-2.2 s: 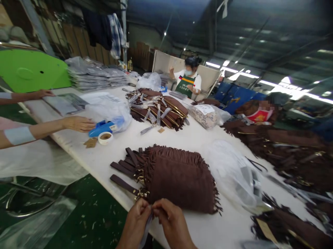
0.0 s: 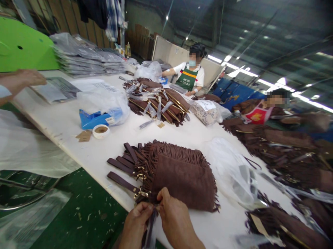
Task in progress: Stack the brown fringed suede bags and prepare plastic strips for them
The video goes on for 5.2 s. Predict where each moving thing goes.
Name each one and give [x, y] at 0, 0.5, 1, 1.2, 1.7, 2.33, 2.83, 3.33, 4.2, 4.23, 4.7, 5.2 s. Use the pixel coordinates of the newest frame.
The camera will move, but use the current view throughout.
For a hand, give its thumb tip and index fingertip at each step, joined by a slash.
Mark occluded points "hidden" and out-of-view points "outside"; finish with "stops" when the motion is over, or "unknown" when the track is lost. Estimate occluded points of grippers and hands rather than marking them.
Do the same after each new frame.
brown fringed suede bag: hidden hidden hidden hidden hidden outside [164, 247] [162, 248] [191, 172] [191, 171] [189, 167] [199, 167]
plastic tassel sleeve: [151, 230] [154, 225] [158, 220] [153, 237] [154, 233] [153, 234] [153, 231] [149, 227] [163, 215] [168, 215] [171, 202] [171, 202]

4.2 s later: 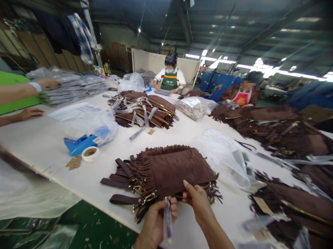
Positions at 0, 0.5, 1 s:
brown fringed suede bag: [180, 172] [178, 168] [185, 166]
plastic tassel sleeve: [168, 221] [170, 207] [170, 207]
left hand: [168, 203]/[170, 201] [151, 211]/[147, 199] [171, 216]/[166, 216]
right hand: [185, 181]/[188, 190] [187, 173]/[190, 178] [189, 197]/[187, 184]

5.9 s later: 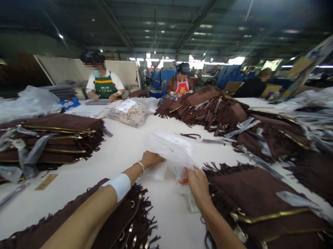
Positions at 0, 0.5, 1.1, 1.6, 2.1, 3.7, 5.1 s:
pile of clear plastic strips: [172, 154] [171, 154] [168, 156] [161, 160] [157, 177] [148, 172] [153, 172]
right hand: [188, 169]/[183, 174] [189, 169]/[183, 173] [188, 170]/[183, 175] [174, 184]/[175, 184] [193, 230]/[186, 227] [196, 221]/[196, 226] outside

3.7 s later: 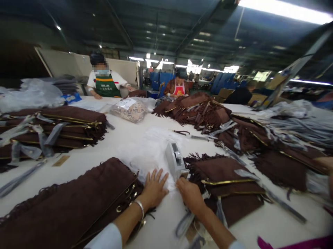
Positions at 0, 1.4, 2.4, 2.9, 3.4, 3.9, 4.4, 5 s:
clear plastic strip: hidden [191, 229] outside hidden hidden hidden hidden hidden
left hand: [168, 192]/[168, 175] [169, 189]/[171, 177] outside unknown
right hand: [178, 185]/[178, 189] [209, 229]/[210, 237] outside outside unknown

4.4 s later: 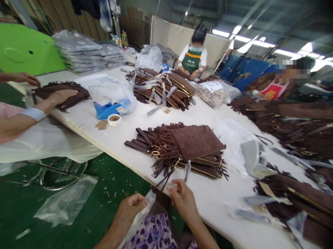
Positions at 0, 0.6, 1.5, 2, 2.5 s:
clear plastic strip: [140, 214] [130, 208] [133, 211] [135, 209] [140, 203]
left hand: [148, 201]/[145, 208] [134, 201]/[133, 205] [140, 199]/[137, 209] [139, 195]/[142, 207] [143, 203]/[143, 209]
right hand: [167, 188]/[169, 187] [159, 178]/[158, 177] [161, 177]/[160, 177] [158, 178]/[159, 177] [161, 178]/[161, 178]

